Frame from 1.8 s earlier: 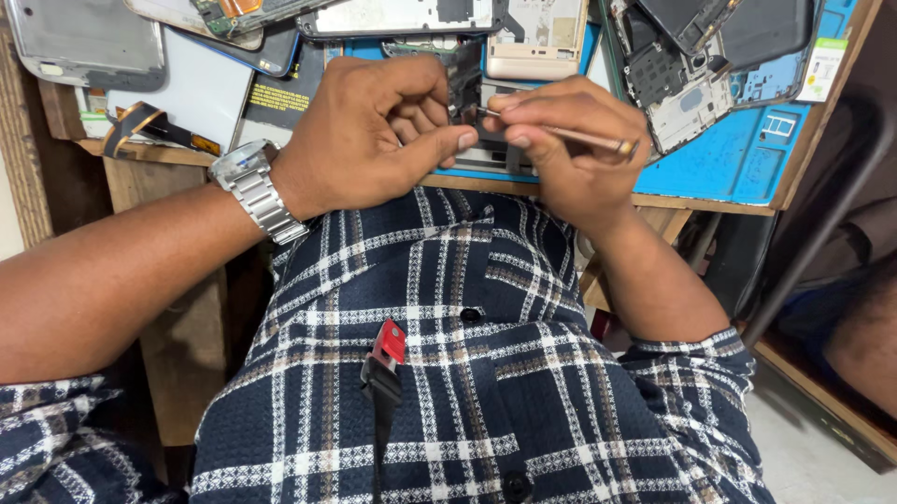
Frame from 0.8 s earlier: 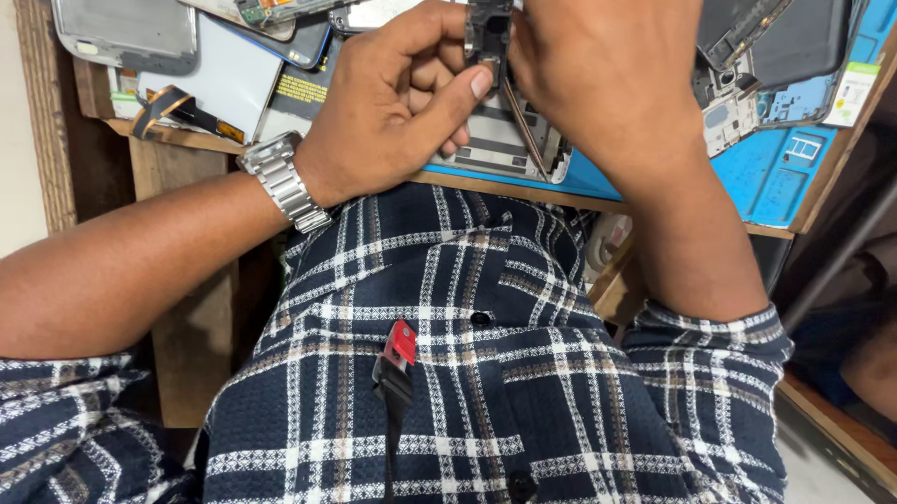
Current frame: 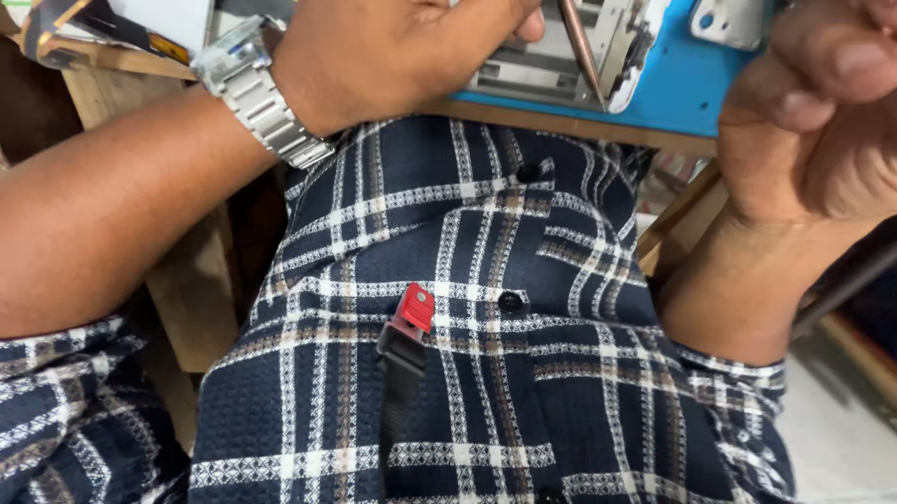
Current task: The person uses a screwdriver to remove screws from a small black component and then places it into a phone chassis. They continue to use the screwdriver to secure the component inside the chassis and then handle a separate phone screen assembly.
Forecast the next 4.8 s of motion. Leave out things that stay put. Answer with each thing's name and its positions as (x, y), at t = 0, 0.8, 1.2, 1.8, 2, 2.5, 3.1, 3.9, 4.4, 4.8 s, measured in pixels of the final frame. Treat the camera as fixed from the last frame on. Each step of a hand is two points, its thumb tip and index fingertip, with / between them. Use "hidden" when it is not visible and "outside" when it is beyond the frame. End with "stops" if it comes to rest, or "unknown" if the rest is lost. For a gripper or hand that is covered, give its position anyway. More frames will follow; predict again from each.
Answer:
thin flat metal pry tool: hidden (731, 97) (712, 94) (690, 106) (683, 110) (694, 76) (640, 137) (697, 89) (667, 108) (670, 106)
left hand: (517, 8)/(524, 17) (552, 26)/outside (549, 28)/outside (553, 23)/outside (552, 25)/outside (547, 22)/outside (544, 20)/outside (556, 28)/outside (545, 17)/outside (539, 29)/outside
right hand: (799, 26)/(795, 22) (623, 25)/(640, 14) (617, 37)/(639, 26) (626, 41)/(637, 38) (619, 37)/(626, 32) (626, 18)/(629, 12) (588, 44)/(587, 40) (623, 44)/(626, 34) (594, 46)/(612, 41) (601, 51)/(608, 51)

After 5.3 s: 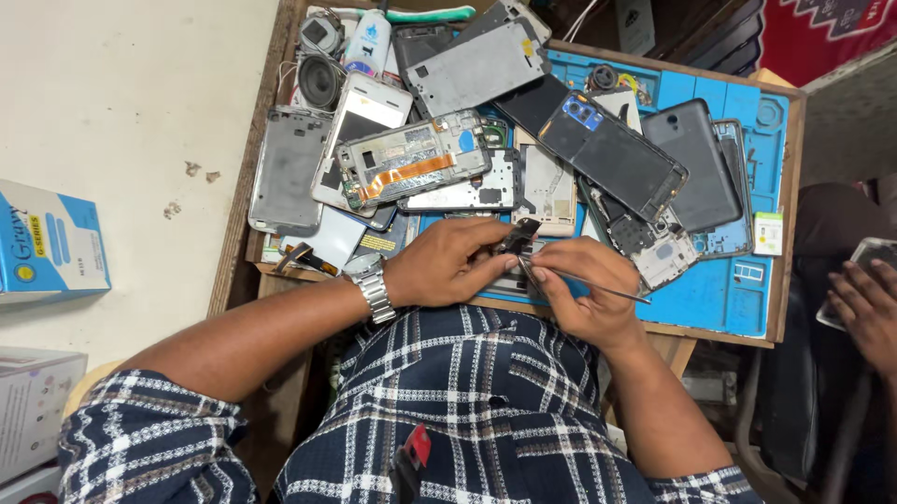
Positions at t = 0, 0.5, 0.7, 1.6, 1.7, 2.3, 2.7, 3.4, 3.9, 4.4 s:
thin flat metal pry tool: (587, 281) (569, 275) (572, 251) (571, 269) (581, 256) (576, 290) (558, 293) (569, 252) (577, 285) (576, 264)
left hand: (511, 264)/(518, 241) (506, 258)/(523, 210) (507, 263)/(524, 216) (508, 264)/(525, 214) (510, 265)/(525, 217) (509, 257)/(522, 207) (504, 257)/(521, 210) (509, 261)/(521, 216) (510, 253)/(519, 207) (509, 251)/(522, 207)
right hand: (537, 263)/(540, 256) (529, 261)/(527, 254) (533, 256)/(530, 247) (529, 262)/(529, 254) (536, 257)/(532, 249) (533, 264)/(532, 255) (521, 264)/(520, 256) (534, 256)/(529, 249) stops

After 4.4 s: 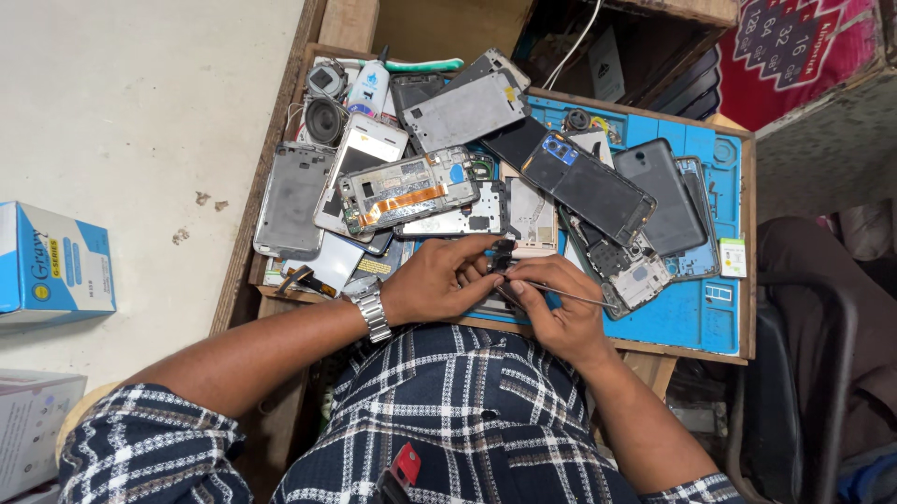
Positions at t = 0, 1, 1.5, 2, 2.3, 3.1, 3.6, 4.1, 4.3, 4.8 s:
small black phone speaker module: (502, 255) (485, 260) (481, 252) (483, 250) (486, 253) (476, 254) (479, 262) (490, 267) (476, 261) (479, 258)
thin flat metal pry tool: (555, 290) (559, 295) (548, 300) (548, 298) (554, 293) (534, 317) (538, 314) (539, 308) stops
left hand: (495, 281)/(505, 241) (496, 272)/(514, 245) (489, 261)/(511, 229) (492, 263)/(513, 227) (495, 265)/(518, 227) (490, 258)/(511, 233) (489, 269)/(510, 237) (491, 277)/(512, 244) (489, 269)/(508, 236) (484, 267)/(507, 233)
right hand: (517, 282)/(515, 274) (524, 270)/(526, 253) (521, 278)/(523, 264) (518, 282)/(520, 266) (527, 275)/(517, 265) (497, 295)/(499, 272) (502, 294)/(503, 273) (503, 298)/(500, 286) (506, 292)/(501, 281) (511, 288)/(503, 273)

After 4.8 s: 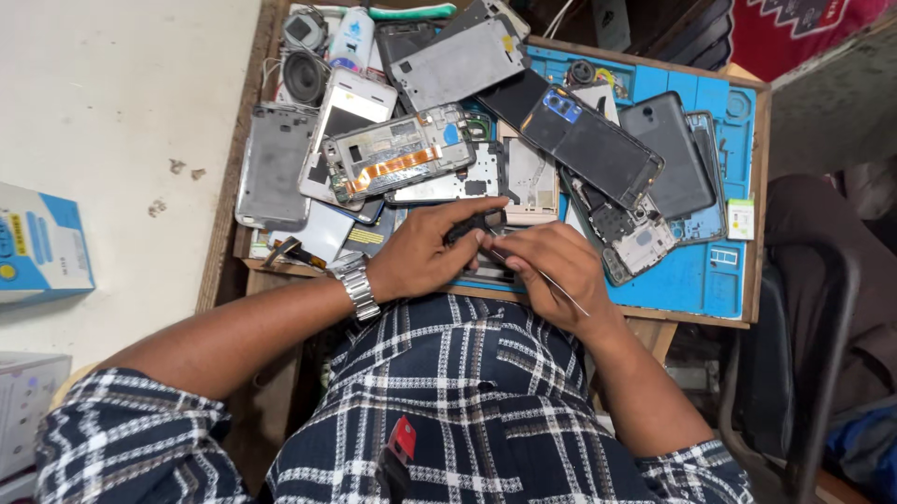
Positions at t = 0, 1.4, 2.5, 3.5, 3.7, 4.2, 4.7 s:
small black phone speaker module: (474, 225) (479, 216) (483, 233) (478, 242) stops
thin flat metal pry tool: (540, 273) (526, 285) (567, 257) (557, 243) (563, 238) (564, 251) (562, 263)
left hand: (479, 235)/(503, 199) (476, 223)/(500, 201) (482, 238)/(499, 220) (489, 250)/(495, 235) stops
right hand: (507, 257)/(499, 241) (511, 253)/(492, 235) (530, 239)/(530, 229) (524, 234)/(519, 231) (527, 234)/(521, 231) (528, 239)/(525, 234) (521, 244)/(521, 238)

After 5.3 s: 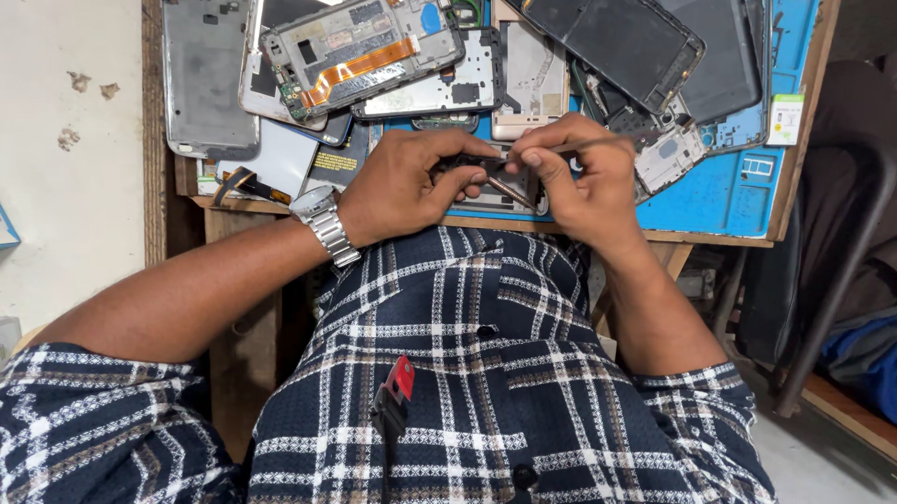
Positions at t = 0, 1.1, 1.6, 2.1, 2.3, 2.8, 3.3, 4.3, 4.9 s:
thin flat metal pry tool: (569, 147) (592, 141) (575, 169) (570, 182) (573, 179) (565, 191) (544, 197) (534, 172) (570, 173)
right hand: (529, 148)/(521, 146) (536, 152)/(529, 151) (525, 163)/(525, 156) (517, 167)/(518, 161) (521, 164)/(522, 160) (523, 168)/(512, 162) (521, 166)/(501, 156) (501, 180)/(496, 180) (518, 162)/(521, 157)

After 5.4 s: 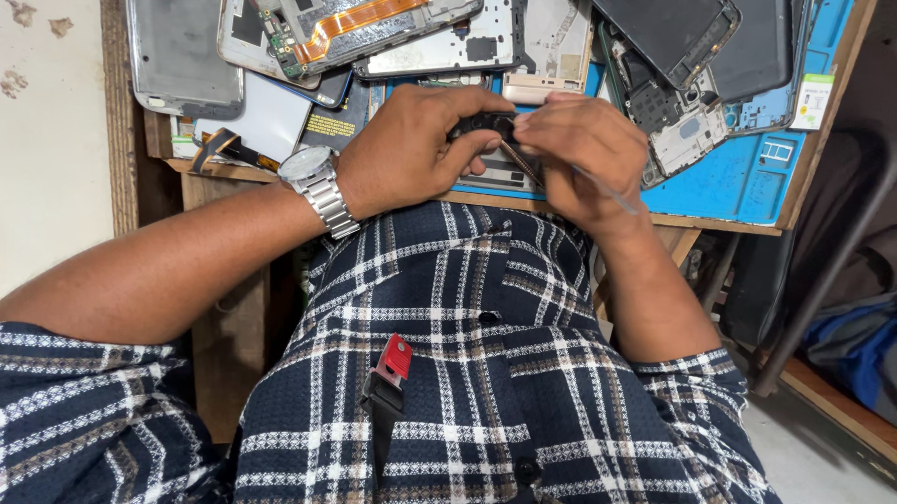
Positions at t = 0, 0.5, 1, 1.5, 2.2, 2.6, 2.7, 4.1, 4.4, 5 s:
small black phone speaker module: (484, 126) (488, 126) (488, 122) (492, 146) (520, 140) (520, 158) (525, 154) (518, 123) stops
thin flat metal pry tool: (579, 171) (579, 132) (607, 126) (629, 143) (603, 159) (577, 172) (593, 164) (599, 175) stops
left hand: (494, 137)/(507, 113) (490, 142)/(503, 118) (494, 136)/(510, 109) (501, 164)/(495, 140) (514, 171)/(499, 161) (510, 190)/(500, 175) (516, 182)/(502, 165) (499, 149)/(514, 97) (499, 149)/(514, 97) (499, 153)/(519, 103)
right hand: (529, 131)/(523, 130) (528, 119)/(524, 115) (542, 122)/(538, 118) (566, 113)/(559, 103) (539, 149)/(550, 123) (526, 154)/(532, 133) (539, 141)/(546, 127) (551, 154)/(561, 143) (539, 160)/(553, 145) (538, 161)/(550, 150)

